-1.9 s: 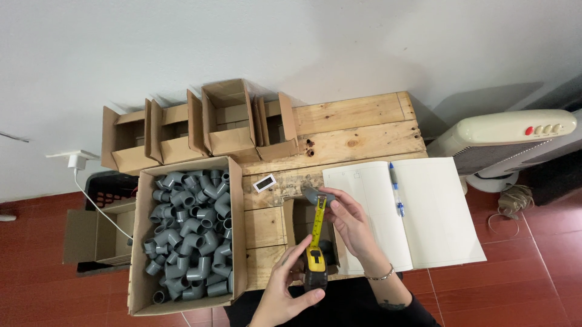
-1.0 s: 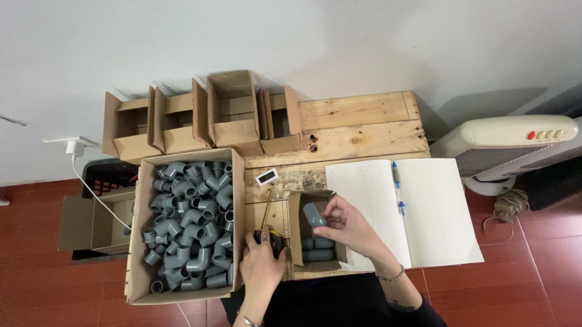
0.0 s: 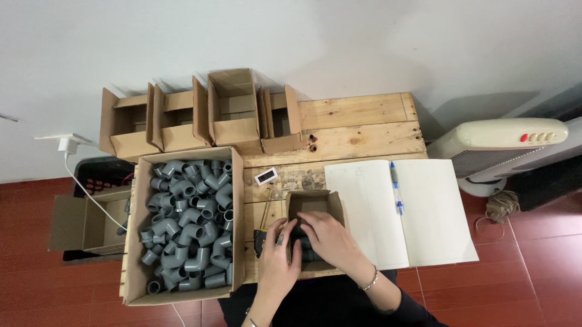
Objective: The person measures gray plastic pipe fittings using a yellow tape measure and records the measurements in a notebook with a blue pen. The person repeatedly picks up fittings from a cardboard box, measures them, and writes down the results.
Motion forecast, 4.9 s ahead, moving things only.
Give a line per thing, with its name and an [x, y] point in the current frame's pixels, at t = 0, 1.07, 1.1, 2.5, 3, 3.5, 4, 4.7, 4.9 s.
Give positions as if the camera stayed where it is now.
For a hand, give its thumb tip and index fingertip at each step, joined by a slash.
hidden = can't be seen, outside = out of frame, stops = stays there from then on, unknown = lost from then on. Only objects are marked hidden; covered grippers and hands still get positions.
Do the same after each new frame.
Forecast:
gray plastic elbow fitting: hidden hidden hidden hidden hidden hidden [220, 197] [314, 219] [322, 208]
left hand: [297, 242]/[296, 220] [300, 236]/[298, 216] [300, 236]/[298, 215] [300, 237]/[299, 216] [299, 238]/[299, 217] [261, 230]/[253, 212] [228, 202]/[217, 195] [324, 225]/[314, 215] [278, 221]/[282, 214]
right hand: [304, 225]/[297, 214] [397, 180]/[393, 155] [395, 180]/[391, 154] [375, 171]/[374, 174] [412, 189]/[393, 175] [365, 192]/[355, 189] [363, 195]/[354, 191] [325, 220]/[313, 208] [324, 215]/[322, 196]

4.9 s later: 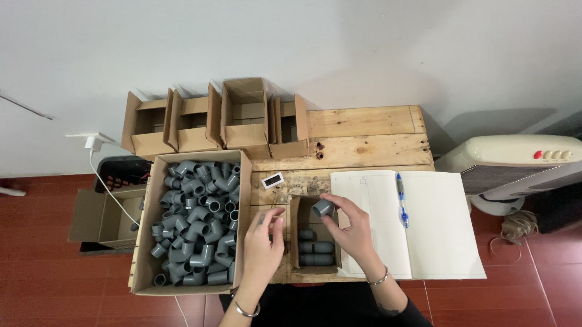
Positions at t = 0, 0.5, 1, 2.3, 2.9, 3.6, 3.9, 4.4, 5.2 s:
yellow and black tape measure: [269, 242] [274, 240] [307, 247] [313, 253] stops
gray plastic elbow fitting: [323, 208] [332, 199] [331, 194] [331, 195] [331, 195] [336, 190] stops
left hand: [279, 218]/[284, 212] [287, 249]/[272, 224] [310, 264]/[303, 221] [317, 270]/[313, 228] stops
right hand: [325, 216]/[323, 197] [327, 206]/[329, 187] [327, 201]/[329, 183] [330, 202]/[328, 183] [329, 202]/[328, 184] [335, 197]/[331, 186] [333, 197]/[330, 189] stops

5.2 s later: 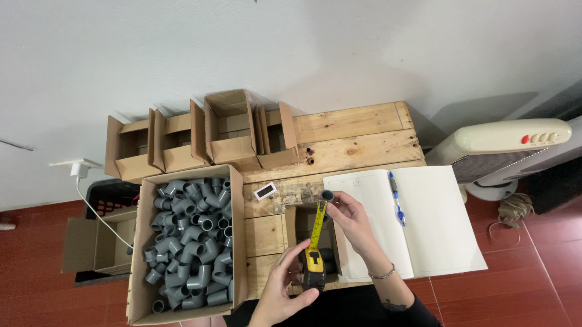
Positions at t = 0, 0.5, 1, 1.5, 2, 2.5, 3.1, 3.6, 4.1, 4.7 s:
yellow and black tape measure: [314, 269] [314, 273] [315, 274] [316, 273] [315, 274] [316, 274] [317, 271] [321, 265] [301, 261] [278, 262]
gray plastic elbow fitting: [327, 198] [332, 200] [332, 201] [332, 201] [333, 201] [333, 202] [329, 204] [311, 216] [321, 232] [313, 236]
left hand: [319, 285]/[312, 241] [319, 289]/[313, 244] [320, 291]/[314, 244] [321, 290]/[315, 245] [320, 293]/[314, 245] [320, 291]/[314, 245] [322, 288]/[314, 243] [326, 284]/[316, 240] [306, 280]/[298, 236] [286, 277]/[270, 238]
right hand: [326, 206]/[322, 198] [335, 197]/[327, 197] [335, 198]/[325, 197] [335, 199]/[325, 197] [335, 199]/[326, 199] [336, 199]/[326, 198] [329, 206]/[319, 199] [327, 210]/[318, 210] [337, 201]/[332, 201] [314, 240]/[314, 238]

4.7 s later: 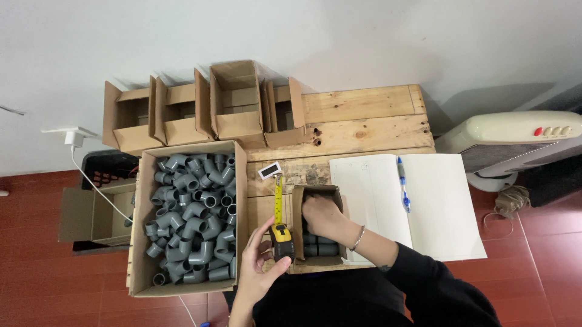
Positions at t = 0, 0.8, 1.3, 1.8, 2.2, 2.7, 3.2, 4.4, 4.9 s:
yellow and black tape measure: [282, 242] [278, 242] [279, 243] [281, 244] [285, 246] [318, 253] [322, 251] stops
gray plastic elbow fitting: [319, 218] [309, 222] [309, 222] [313, 214] [316, 206] [334, 188] [341, 188] [341, 181] [342, 181]
left hand: [290, 258]/[274, 218] [285, 258]/[270, 220] [286, 258]/[271, 220] [287, 259]/[274, 221] [290, 260]/[278, 221] [323, 269]/[315, 226] [329, 266]/[320, 222] [330, 270]/[321, 224] [332, 271]/[322, 224]
right hand: [315, 221]/[315, 219] [311, 232]/[306, 218] [310, 230]/[313, 220] [325, 213]/[318, 217] [316, 213]/[308, 200] [332, 196]/[331, 180] [338, 197]/[338, 181] [340, 191]/[337, 176] [341, 190]/[339, 175]

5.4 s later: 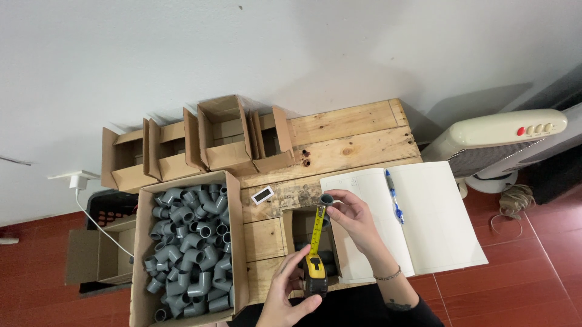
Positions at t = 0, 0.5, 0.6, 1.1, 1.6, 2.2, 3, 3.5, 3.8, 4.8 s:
gray plastic elbow fitting: [326, 201] [326, 201] [326, 202] [330, 203] [329, 203] [329, 203] [330, 205] [315, 212] stops
right hand: [328, 210]/[325, 195] [328, 209]/[325, 195] [329, 208]/[326, 194] [335, 201]/[329, 191] [334, 201]/[329, 191] [334, 202]/[329, 192] [335, 201]/[329, 193] [328, 208]/[313, 198] stops

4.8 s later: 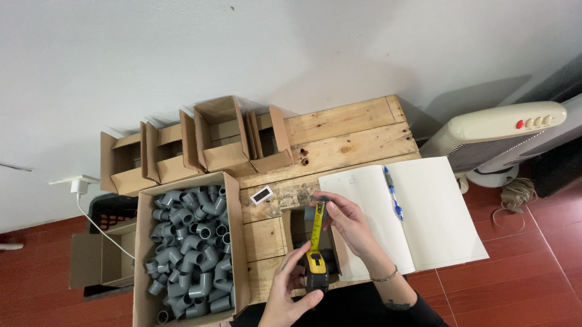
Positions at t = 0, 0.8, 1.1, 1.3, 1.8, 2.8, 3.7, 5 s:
left hand: [321, 288]/[311, 244] [322, 289]/[311, 244] [320, 284]/[299, 238] [321, 284]/[301, 236] [324, 284]/[303, 236] [324, 284]/[303, 235] [322, 293]/[310, 241] [327, 296]/[315, 242]
right hand: [328, 205]/[314, 197] [328, 206]/[315, 199] [324, 211]/[322, 201] [321, 214]/[318, 200] [320, 216]/[316, 200] [320, 216]/[317, 200] [332, 203]/[314, 199] [338, 198]/[317, 198]

